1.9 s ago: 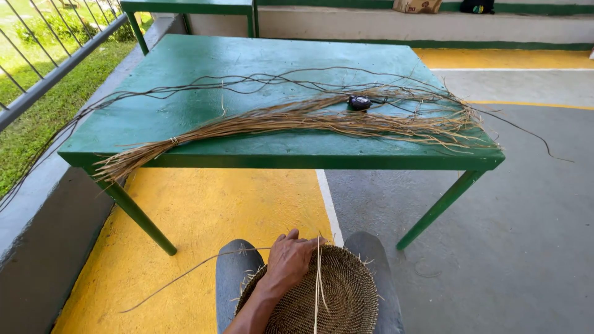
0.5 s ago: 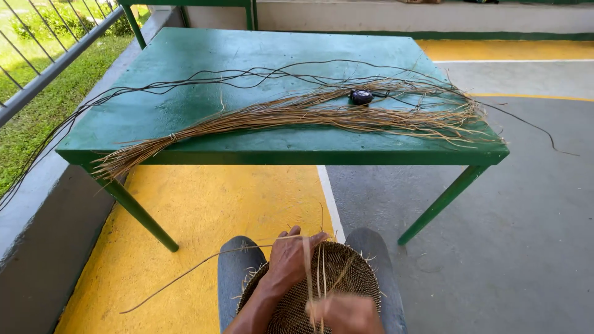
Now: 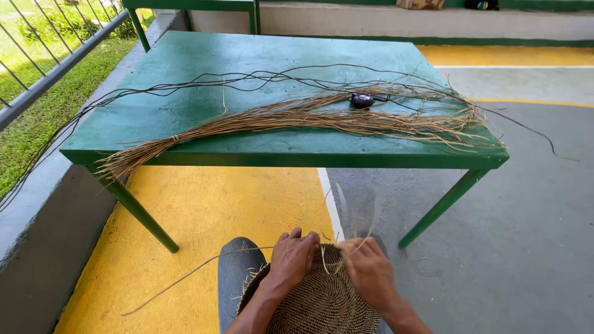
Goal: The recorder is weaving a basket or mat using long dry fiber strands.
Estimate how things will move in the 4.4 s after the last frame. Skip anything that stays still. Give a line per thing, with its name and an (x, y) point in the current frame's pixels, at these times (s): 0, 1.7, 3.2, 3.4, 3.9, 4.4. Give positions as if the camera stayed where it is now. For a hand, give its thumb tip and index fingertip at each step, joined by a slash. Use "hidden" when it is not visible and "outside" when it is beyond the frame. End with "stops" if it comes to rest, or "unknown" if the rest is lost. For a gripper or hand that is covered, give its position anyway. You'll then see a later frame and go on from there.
pale weaving fiber strand: (329, 260) (322, 285) (325, 256) (326, 259) (321, 247) (331, 233)
left hand: (316, 245)/(313, 244) (315, 262)/(323, 237) (310, 247)/(311, 245) stops
right hand: (345, 250)/(345, 240) (306, 312)/(295, 298) (324, 220)/(324, 213) (324, 220)/(323, 214) (324, 229)/(321, 224) (356, 225)/(361, 211)

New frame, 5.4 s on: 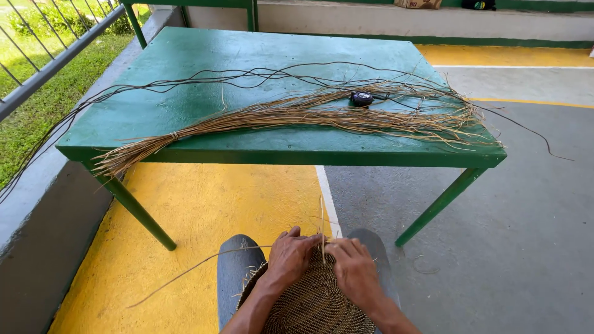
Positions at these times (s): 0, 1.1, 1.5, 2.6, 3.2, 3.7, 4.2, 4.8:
pale weaving fiber strand: (323, 243) (300, 250) (313, 240) (314, 258) (314, 253) (315, 251) (320, 273) (314, 260)
left hand: (312, 246)/(323, 237) (314, 251)/(323, 238) (311, 246)/(319, 234) (313, 253)/(324, 237) (310, 247)/(322, 234) (316, 245)/(320, 241) (311, 243)/(317, 231) (308, 245)/(308, 244)
right hand: (336, 254)/(328, 244) (319, 275)/(322, 259) (317, 250)/(318, 243) (333, 256)/(331, 243) (322, 294)/(321, 275) (323, 254)/(320, 243) (320, 309)/(326, 307) (321, 265)/(319, 250)

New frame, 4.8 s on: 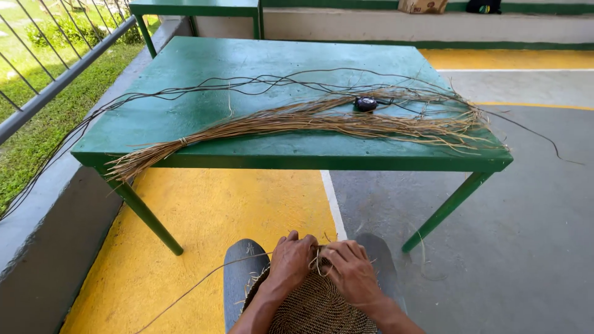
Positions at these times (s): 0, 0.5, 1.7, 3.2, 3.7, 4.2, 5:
pale weaving fiber strand: (319, 263) (321, 254) (319, 275) (322, 248) (315, 245) (328, 249) (330, 250)
left hand: (313, 247)/(313, 247) (318, 246)/(314, 248) (311, 252)/(324, 239) (311, 247)/(316, 234) (315, 247)/(315, 236) (313, 253)/(320, 231) (317, 249)/(312, 248)
right hand: (326, 267)/(325, 253) (332, 240)/(332, 239) (250, 310)/(233, 285) (322, 226)/(321, 224) (319, 234)/(317, 233) (323, 232)/(327, 237) (325, 235)/(329, 240)

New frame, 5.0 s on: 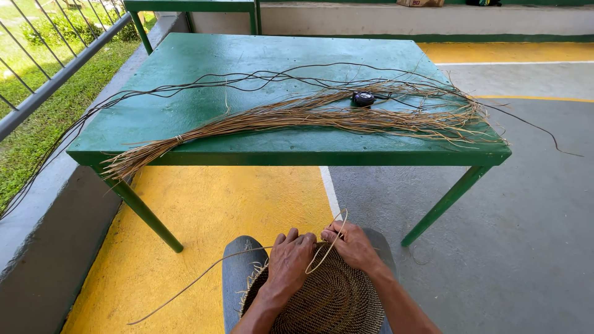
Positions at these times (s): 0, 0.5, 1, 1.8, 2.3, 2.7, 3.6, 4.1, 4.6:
pale weaving fiber strand: (328, 249) (330, 251) (331, 250) (332, 255) (352, 278) (340, 241) (356, 284) (342, 236) (349, 244)
blue-handled tool: hidden hidden hidden hidden hidden (315, 329) (308, 284) (309, 289) (310, 284)
left hand: (315, 248)/(310, 247) (316, 249)/(311, 248) (317, 248)/(311, 247) (314, 248)/(308, 247) (307, 241)/(303, 239) (304, 242)/(302, 239) (310, 249)/(305, 245) stops
right hand: (323, 234)/(327, 239) (324, 234)/(328, 238) (323, 234)/(326, 239) (326, 233)/(329, 236) (311, 330)/(308, 320) (312, 329)/(308, 323) (313, 258)/(306, 265) (309, 267)/(305, 272) (313, 261)/(307, 265)

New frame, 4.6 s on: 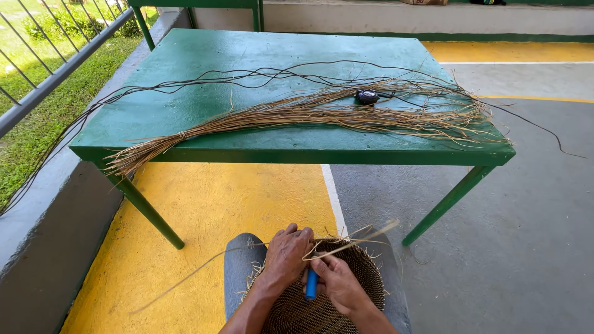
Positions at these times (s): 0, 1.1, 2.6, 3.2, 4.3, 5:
pale weaving fiber strand: (351, 243) (340, 235) (347, 239) (349, 239) (366, 269) (354, 302)
left hand: (311, 245)/(307, 243) (307, 248)/(303, 242) (303, 248)/(308, 235) (306, 247)/(311, 231) (319, 248)/(313, 244) (310, 256)/(310, 244)
right hand: (314, 260)/(308, 263) (311, 266)/(304, 271) (307, 269)/(301, 273) (318, 265)/(309, 272) (339, 246)/(342, 242) (343, 248)/(344, 244)

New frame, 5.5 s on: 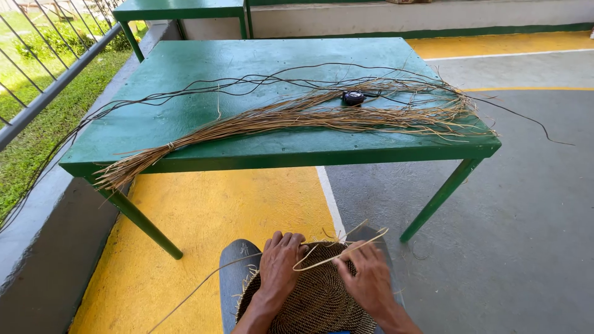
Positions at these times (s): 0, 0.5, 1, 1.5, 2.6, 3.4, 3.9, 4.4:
pale weaving fiber strand: (339, 256) (348, 264) (297, 263) (366, 203) (316, 228) (324, 202) (322, 212) (324, 214)
left hand: (306, 247)/(301, 245) (305, 255)/(302, 248) (309, 246)/(306, 245) (308, 245)/(305, 247) (312, 244)/(304, 249) (311, 234)/(306, 249) (317, 238)/(309, 256) (318, 239)/(310, 254)
right hand: (336, 262)/(341, 251) (300, 273)/(302, 263) (299, 287)/(294, 279) (403, 171)/(400, 167) (323, 223)/(312, 211) (337, 208)/(331, 208) (320, 234)/(319, 228) (320, 237)/(319, 235)

